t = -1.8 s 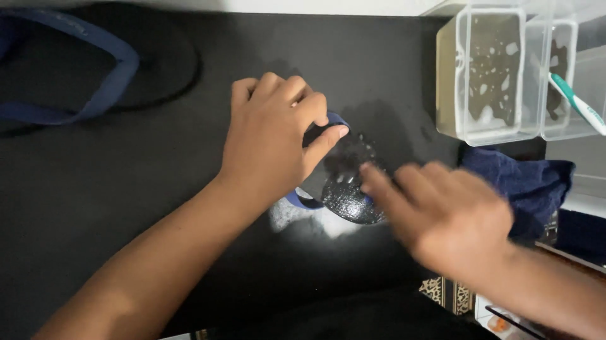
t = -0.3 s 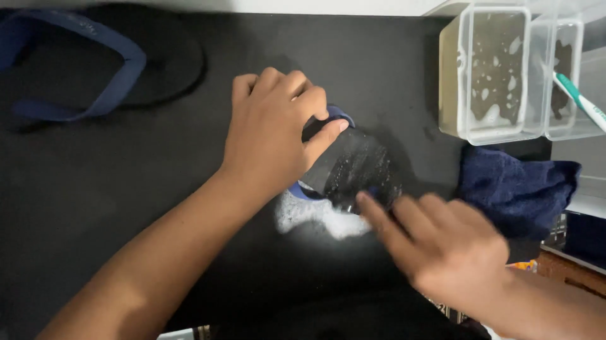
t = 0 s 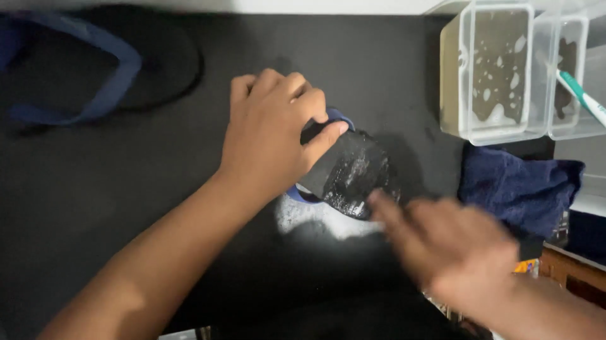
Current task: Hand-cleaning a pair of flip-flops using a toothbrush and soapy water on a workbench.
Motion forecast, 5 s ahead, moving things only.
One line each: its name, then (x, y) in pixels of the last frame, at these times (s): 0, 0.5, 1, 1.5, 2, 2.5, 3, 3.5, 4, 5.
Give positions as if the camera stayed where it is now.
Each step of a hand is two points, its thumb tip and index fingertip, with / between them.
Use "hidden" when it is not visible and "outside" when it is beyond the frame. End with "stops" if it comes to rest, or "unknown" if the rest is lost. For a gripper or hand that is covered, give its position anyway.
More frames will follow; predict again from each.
black flip-flop with blue straps: (327, 164) (329, 165) (334, 162) (331, 163) (331, 163) (328, 166) (328, 166) (330, 159) (330, 160) (332, 179)
black toothbrush: (379, 194) (404, 189) (423, 184) (343, 195) (374, 196) (383, 188) (391, 180) (400, 171) (407, 197) (566, 110)
left hand: (343, 127)/(316, 126) (344, 126)/(317, 125) (345, 123)/(321, 122) (342, 124)/(318, 124) (343, 125)/(318, 123) (337, 122)/(314, 127) (338, 123)/(317, 125) (341, 120)/(317, 123) (342, 120)/(320, 123) (344, 145)/(319, 142)
right hand: (404, 206)/(380, 187) (405, 198)/(425, 221) (428, 196)/(431, 182) (379, 199)/(354, 191) (408, 187)/(394, 186) (387, 163)/(377, 146) (398, 204)/(370, 179) (407, 182)/(403, 168) (415, 209)/(416, 194) (595, 118)/(591, 96)

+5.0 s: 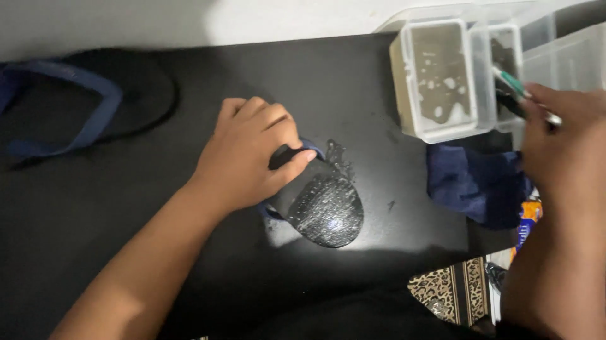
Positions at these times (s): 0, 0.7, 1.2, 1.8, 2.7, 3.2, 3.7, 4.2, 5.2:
black flip-flop with blue straps: (303, 187) (298, 195) (292, 189) (297, 196) (293, 190) (294, 189) (297, 186) (303, 194) (318, 187)
white and green toothbrush: (521, 90) (521, 90) (521, 90) (521, 90) (521, 90) (521, 90) (521, 90) (521, 90) (519, 73)
dark blue cloth: (476, 184) (361, 196) (319, 200) (370, 221) (318, 210) (342, 210) (399, 180) (463, 168) (465, 171)
left hand: (311, 155)/(288, 154) (310, 149)/(293, 153) (301, 139)/(297, 145) (304, 141)/(299, 148) (305, 143)/(301, 146) (305, 140)/(300, 146) (302, 146)/(301, 132) (300, 172)/(244, 116) (305, 146)/(298, 106)
right hand: (538, 111)/(531, 92) (365, 214)/(361, 185) (306, 249)/(286, 227) (361, 255)/(353, 259) (291, 250)/(282, 236) (327, 239)/(327, 220) (400, 214)/(408, 184) (467, 181)/(501, 157) (512, 74)/(525, 77)

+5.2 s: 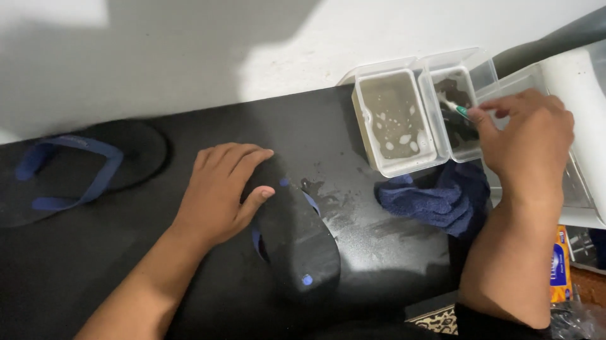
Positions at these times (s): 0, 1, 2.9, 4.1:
white and green toothbrush: (466, 112) (478, 92) (437, 182) (309, 239)
left hand: (273, 190)/(270, 155) (276, 184)/(272, 156) (287, 201)/(283, 175) (289, 192)/(285, 175)
right hand: (469, 111)/(481, 113) (480, 101)/(489, 97) (463, 183)/(455, 176) (345, 240)/(323, 232)

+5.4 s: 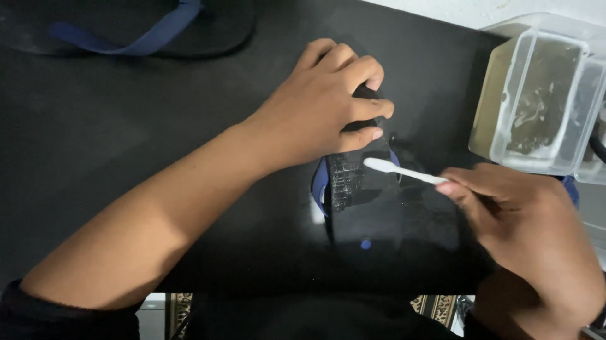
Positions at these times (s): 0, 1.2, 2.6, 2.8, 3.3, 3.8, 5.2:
white and green toothbrush: (426, 178) (432, 208) (421, 201) (387, 193) (390, 196) (403, 174) (421, 178)
left hand: (378, 133)/(379, 117) (377, 131)/(379, 118) (378, 119)/(376, 123) stops
right hand: (446, 190)/(443, 187) (445, 223)/(436, 218) (437, 210)/(430, 206) (402, 199)/(398, 193) (410, 202)/(407, 200) (422, 186)/(417, 177) (433, 189)/(429, 190)

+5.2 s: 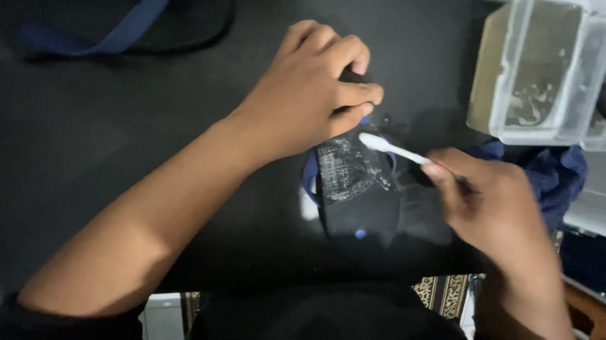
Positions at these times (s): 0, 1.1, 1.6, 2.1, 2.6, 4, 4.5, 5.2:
white and green toothbrush: (417, 159) outside (575, 131) (600, 124) (397, 171) (365, 181) (379, 197) (416, 206)
left hand: (367, 102)/(364, 108) (362, 102)/(370, 96) (360, 101)/(363, 98) (354, 91)/(357, 88) (361, 101)/(358, 88) (360, 96)/(359, 94) stops
right hand: (429, 168)/(426, 170) outside (587, 150)/(587, 140) outside (406, 196)/(411, 183) (378, 204)/(377, 192) (391, 220)/(397, 211) (423, 224)/(426, 223)

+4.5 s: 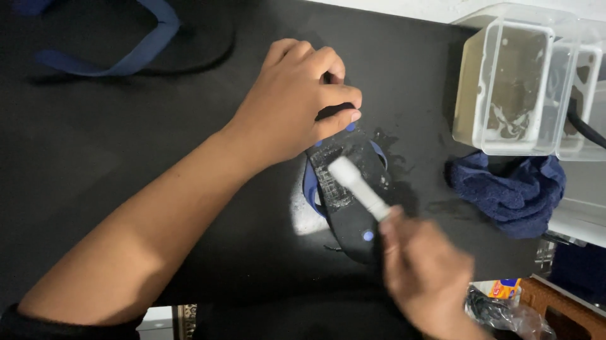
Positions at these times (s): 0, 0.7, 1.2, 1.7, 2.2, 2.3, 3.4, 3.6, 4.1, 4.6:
white and green toothbrush: (377, 208) (412, 217) (430, 219) (407, 174) (398, 181) (374, 195) (394, 212) (376, 230) (417, 186) (407, 176)
right hand: (389, 230)/(394, 222) (419, 233)/(422, 233) (439, 239)/(445, 239) (415, 190)/(414, 183) (409, 201)/(409, 199) (389, 216)/(386, 214) (410, 234)/(408, 224) (390, 250)/(394, 253) (425, 200)/(427, 197) (412, 193)/(414, 184)

